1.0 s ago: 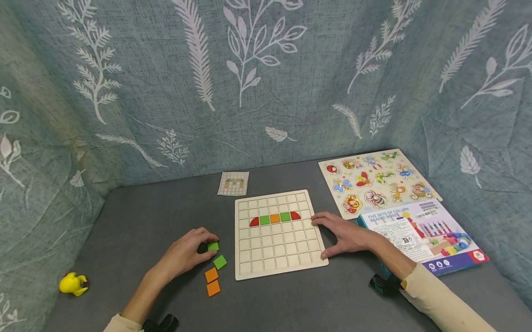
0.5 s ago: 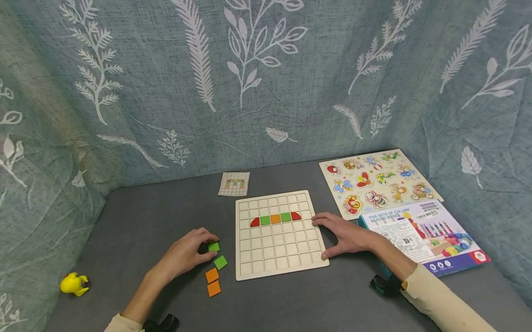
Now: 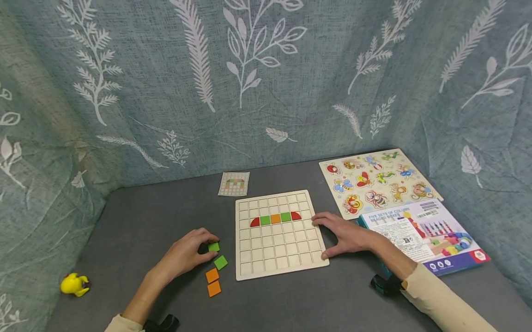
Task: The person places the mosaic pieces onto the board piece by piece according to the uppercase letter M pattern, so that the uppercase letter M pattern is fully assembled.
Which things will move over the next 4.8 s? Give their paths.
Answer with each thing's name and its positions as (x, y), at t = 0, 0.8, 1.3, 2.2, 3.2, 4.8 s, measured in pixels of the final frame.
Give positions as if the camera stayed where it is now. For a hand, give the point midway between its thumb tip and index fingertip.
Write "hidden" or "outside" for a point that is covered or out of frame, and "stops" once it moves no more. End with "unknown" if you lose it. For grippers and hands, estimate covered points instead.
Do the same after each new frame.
green square tile: (214, 247) (214, 247) (214, 249) (217, 246) (231, 238) (254, 229)
left hand: (210, 246) (209, 246) (210, 246) (212, 244) (226, 238) (250, 230)

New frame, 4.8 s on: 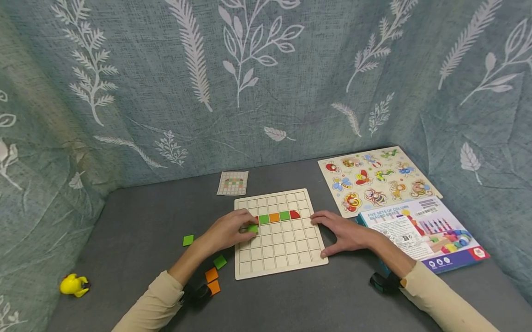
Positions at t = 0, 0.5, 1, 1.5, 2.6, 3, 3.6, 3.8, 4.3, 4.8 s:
left hand: (248, 229) (250, 230) (248, 232) (228, 242) (212, 274) (209, 277) (210, 278) stops

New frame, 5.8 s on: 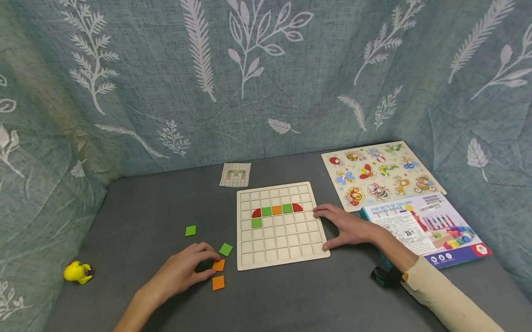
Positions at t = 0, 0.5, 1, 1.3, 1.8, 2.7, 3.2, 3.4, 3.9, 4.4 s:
orange square tile: (219, 265) (219, 266) (219, 266) (218, 266) (223, 257) (233, 248) (238, 245) (239, 246) (242, 244) (245, 237)
left hand: (210, 265) (210, 266) (211, 266) (210, 267) (215, 258) (225, 248) (230, 245) (232, 245) (233, 243) (237, 237)

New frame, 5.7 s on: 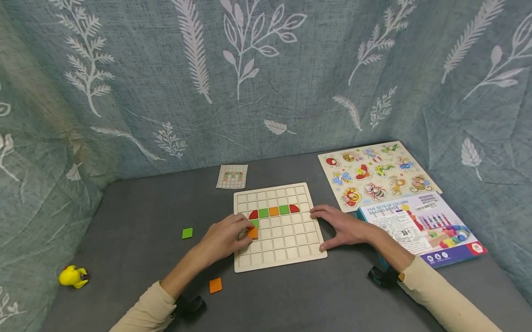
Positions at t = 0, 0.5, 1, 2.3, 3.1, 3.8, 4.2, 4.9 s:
left hand: (244, 232) (246, 231) (246, 232) (237, 234) (222, 241) (218, 243) (217, 247) (219, 250)

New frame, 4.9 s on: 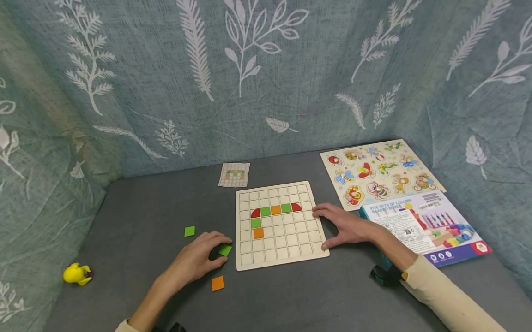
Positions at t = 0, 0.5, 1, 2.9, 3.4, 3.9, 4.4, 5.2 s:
green square tile: (225, 250) (225, 251) (224, 251) (229, 245) (234, 241) (243, 237) (253, 230) (271, 228)
left hand: (221, 249) (221, 250) (217, 250) (222, 246) (228, 242) (236, 237) (245, 230) (264, 229)

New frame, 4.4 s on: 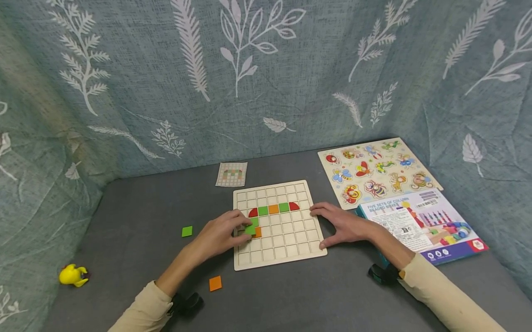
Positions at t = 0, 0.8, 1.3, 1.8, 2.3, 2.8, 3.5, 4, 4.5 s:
green square tile: (250, 230) (269, 228) (273, 230) (269, 227) (273, 219) (276, 215) (274, 217) stops
left hand: (243, 230) (261, 229) (264, 230) (261, 227) (265, 218) (267, 214) (265, 217) stops

